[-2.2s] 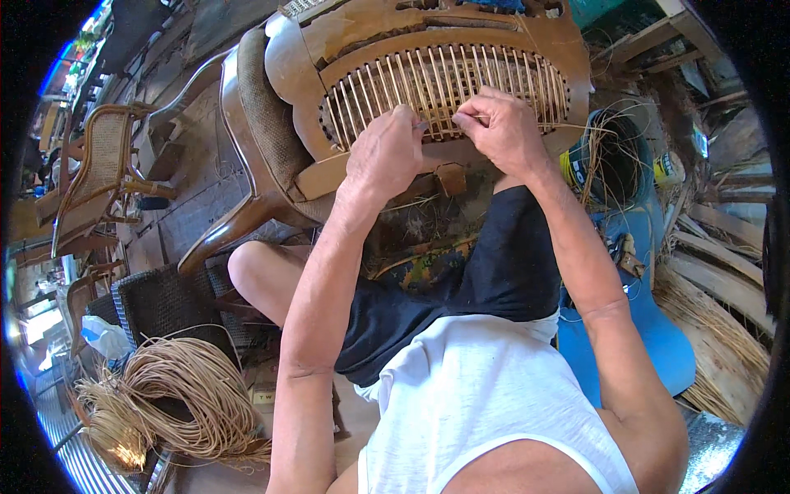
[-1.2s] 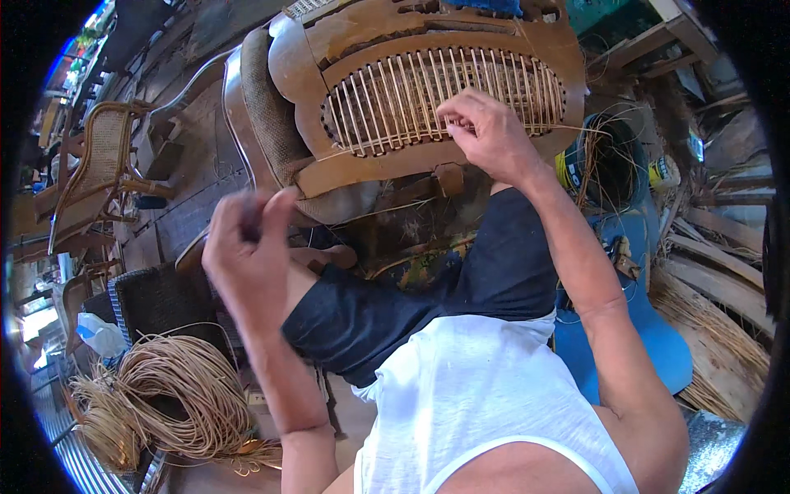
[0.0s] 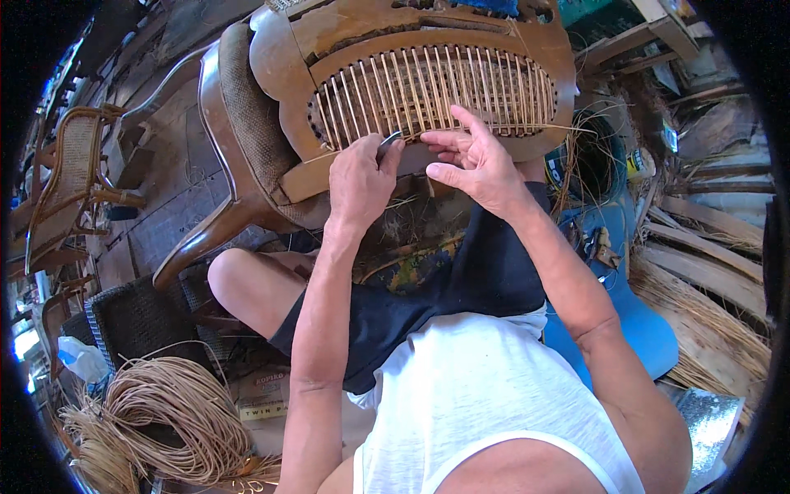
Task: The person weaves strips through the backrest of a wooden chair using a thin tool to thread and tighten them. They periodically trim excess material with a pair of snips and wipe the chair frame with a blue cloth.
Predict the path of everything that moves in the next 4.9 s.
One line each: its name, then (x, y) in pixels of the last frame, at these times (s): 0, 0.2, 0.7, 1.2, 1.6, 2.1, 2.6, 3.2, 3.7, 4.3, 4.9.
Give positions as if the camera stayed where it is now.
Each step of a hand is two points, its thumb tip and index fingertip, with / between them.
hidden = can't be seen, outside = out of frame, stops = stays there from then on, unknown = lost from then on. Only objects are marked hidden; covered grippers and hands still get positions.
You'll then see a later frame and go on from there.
thin metal weaving tool: (390, 140) (390, 140) (389, 142) (386, 147) (392, 150) (374, 212) (338, 143) (393, 131) (394, 124) (353, 159) (313, 197)
thin rattan strip: (413, 137) (414, 137) (413, 137) (416, 137) (414, 141) (401, 169) (415, 63) (423, 90) (426, 103) (415, 116) (365, 161)
left hand: (400, 145)/(382, 158) (401, 141)/(379, 157) (399, 146)/(381, 159) (402, 148)/(385, 161) (407, 155)/(389, 164) (388, 206)/(379, 209) (340, 150)/(326, 156) (391, 137)/(382, 132) (393, 130)/(379, 126) (390, 125)/(377, 122) (319, 198)/(302, 211)
right hand: (432, 171)/(452, 109) (438, 168)/(461, 106) (436, 184)/(457, 110) (423, 172)/(433, 123) (429, 163)/(433, 133) (419, 168)/(412, 141) (450, 98)/(436, 92) (450, 99)/(446, 99) (451, 103)/(447, 105) (443, 113)/(447, 116) (428, 141)/(422, 133)

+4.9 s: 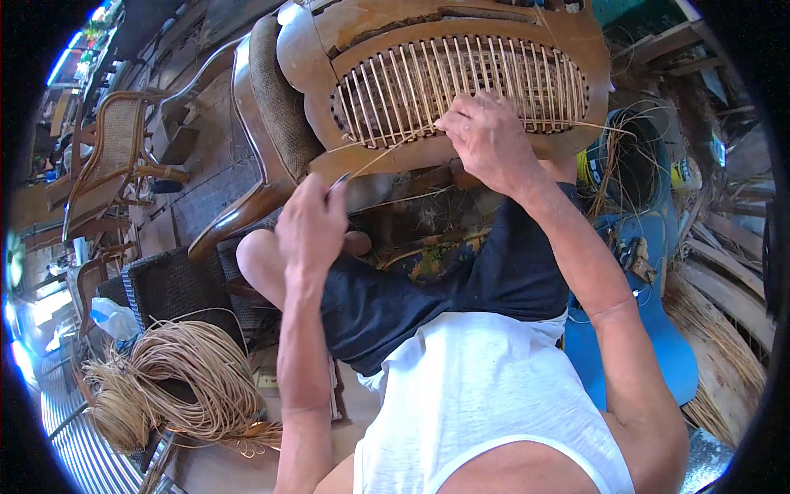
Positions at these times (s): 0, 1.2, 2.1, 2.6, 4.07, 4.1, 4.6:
thin metal weaving tool: (338, 183) (318, 173) (402, 127) (396, 126) hidden hidden (404, 115)
thin rattan strip: (389, 151) (364, 145) (440, 92) (442, 88) (442, 90) (442, 90) (429, 105)
left hand: (344, 184)/(327, 195) (323, 177)/(306, 181) (400, 134)/(399, 118) (395, 129)/(392, 116) (404, 124)/(400, 117) (404, 120)/(399, 114) (404, 114)/(390, 114)
right hand: (453, 134)/(448, 125) (405, 153)/(398, 143) (464, 99)/(466, 100) (467, 97)/(466, 100) (466, 98)/(466, 103) (465, 98)/(466, 103) (454, 103)/(460, 103)

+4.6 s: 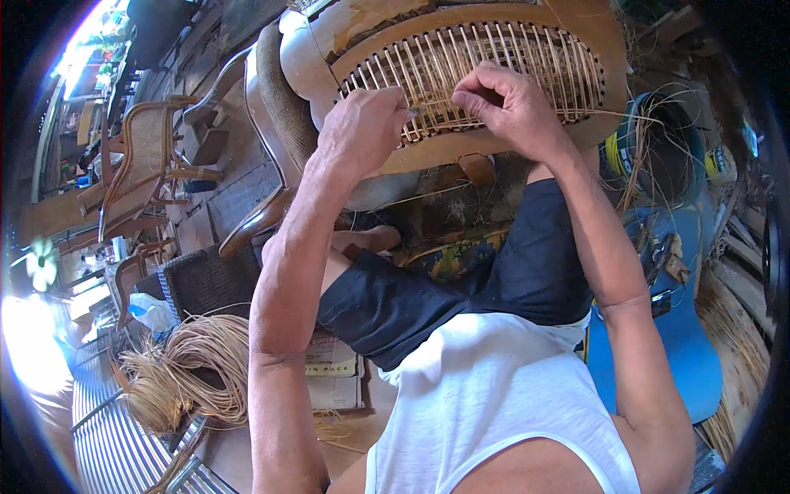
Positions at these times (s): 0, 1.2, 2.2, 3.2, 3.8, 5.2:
thin metal weaving tool: (410, 114) (419, 123) (338, 217) (415, 129) (338, 164) (397, 130)
thin rattan strip: (432, 103) (435, 114) (383, 169) (434, 129) (365, 157) (420, 95)
left hand: (408, 114)/(396, 113) (417, 122)/(409, 118) (338, 213)/(325, 226) (424, 133)/(412, 144) (339, 171)/(322, 169) (397, 137)/(400, 118)
right hand: (455, 99)/(463, 98) (448, 110)/(456, 112) (451, 131)/(449, 130) (453, 137)/(446, 122) (392, 150)/(379, 140) (444, 96)/(444, 99)

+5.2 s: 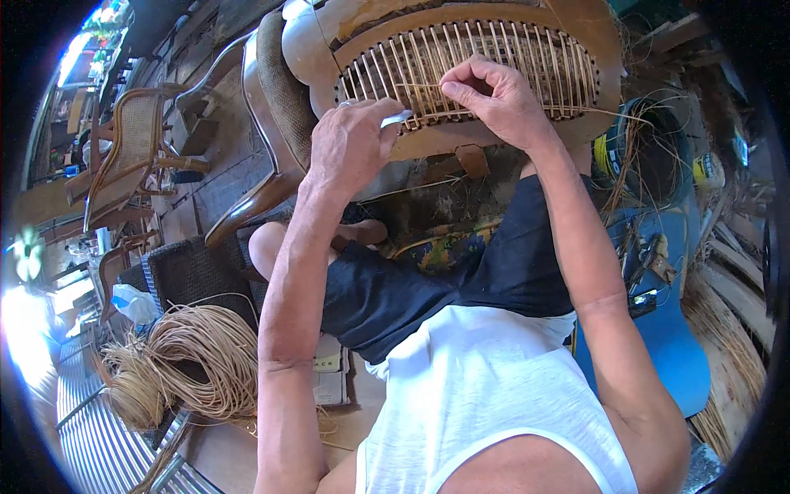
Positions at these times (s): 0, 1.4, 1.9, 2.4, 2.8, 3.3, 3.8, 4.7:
thin metal weaving tool: (395, 119) (397, 116) (403, 115) (408, 115) (413, 115) (415, 114) (331, 183) (397, 125)
thin rattan strip: (421, 85) (422, 85) (423, 86) (423, 109) (429, 106) (421, 114) (375, 147) (419, 120)
left hand: (395, 126)/(398, 108) (391, 124)/(396, 109) (393, 120)/(393, 115) (410, 119)/(400, 125) (409, 118)/(401, 120) (407, 114)/(397, 118) (343, 173)/(328, 181) (402, 132)/(387, 138)
right hand: (445, 87)/(444, 90) (447, 88)/(445, 89) (447, 89)/(447, 89) (442, 106)/(452, 110) (443, 104)/(453, 107) (430, 114)/(436, 107) (430, 120)/(430, 115) (437, 133)/(433, 110)

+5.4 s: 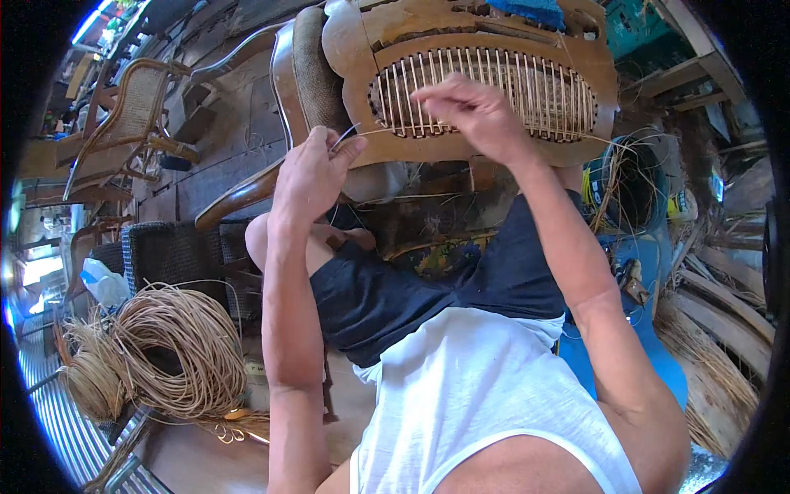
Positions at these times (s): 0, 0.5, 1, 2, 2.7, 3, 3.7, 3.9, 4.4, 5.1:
thin metal weaving tool: (344, 136) (412, 117) (419, 123) hidden (428, 121) (413, 121) (369, 123) (406, 120) (397, 137) (379, 127)
thin rattan strip: (385, 127) (435, 98) (441, 101) (440, 105) (439, 116) (441, 124) (418, 128) (422, 127) (420, 132) (435, 87)
left hand: (358, 138)/(346, 139) (407, 120)/(399, 118) (414, 129)/(411, 117) (414, 120)/(401, 119) (424, 123)/(414, 125) (432, 121)/(409, 127) (383, 139)/(357, 135) (411, 132)/(389, 131) (412, 137)/(395, 148) (371, 131)/(362, 137)
right hand: (428, 111)/(418, 103) (453, 106)/(450, 105) (458, 107)/(456, 106) (455, 110)/(456, 108) (455, 116)/(458, 118) (447, 128)/(451, 121) (462, 109)/(452, 97) (454, 131)/(439, 114) (451, 139)/(437, 127) (452, 94)/(446, 91)

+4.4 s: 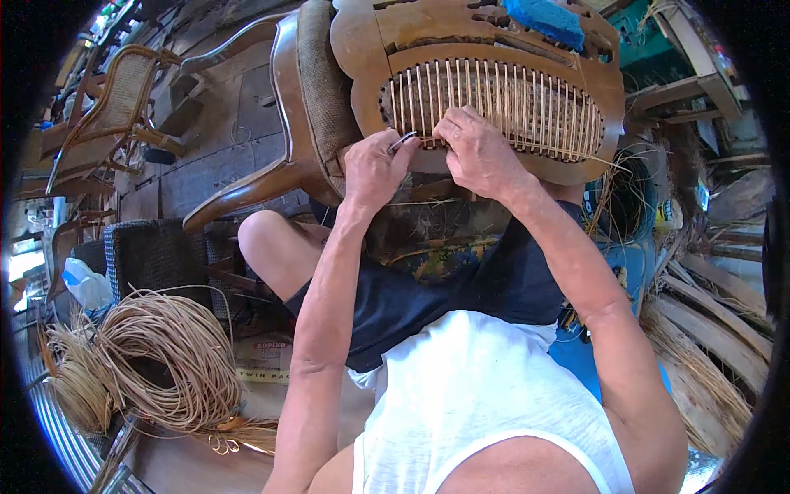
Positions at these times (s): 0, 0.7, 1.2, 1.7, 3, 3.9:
thin metal weaving tool: (401, 142) (385, 131) (417, 131) (411, 129) (411, 130) hidden
thin rattan strip: (426, 138) (449, 95) (451, 115) (449, 116) (449, 115) (450, 110)
left hand: (417, 143)/(398, 153) (377, 135)/(366, 141) (415, 136)/(412, 118) (409, 134)/(407, 122) (414, 133)/(406, 123) (401, 131)/(399, 126)
right hand: (457, 147)/(443, 135) (465, 103)/(459, 100) (469, 124)/(470, 119) stops

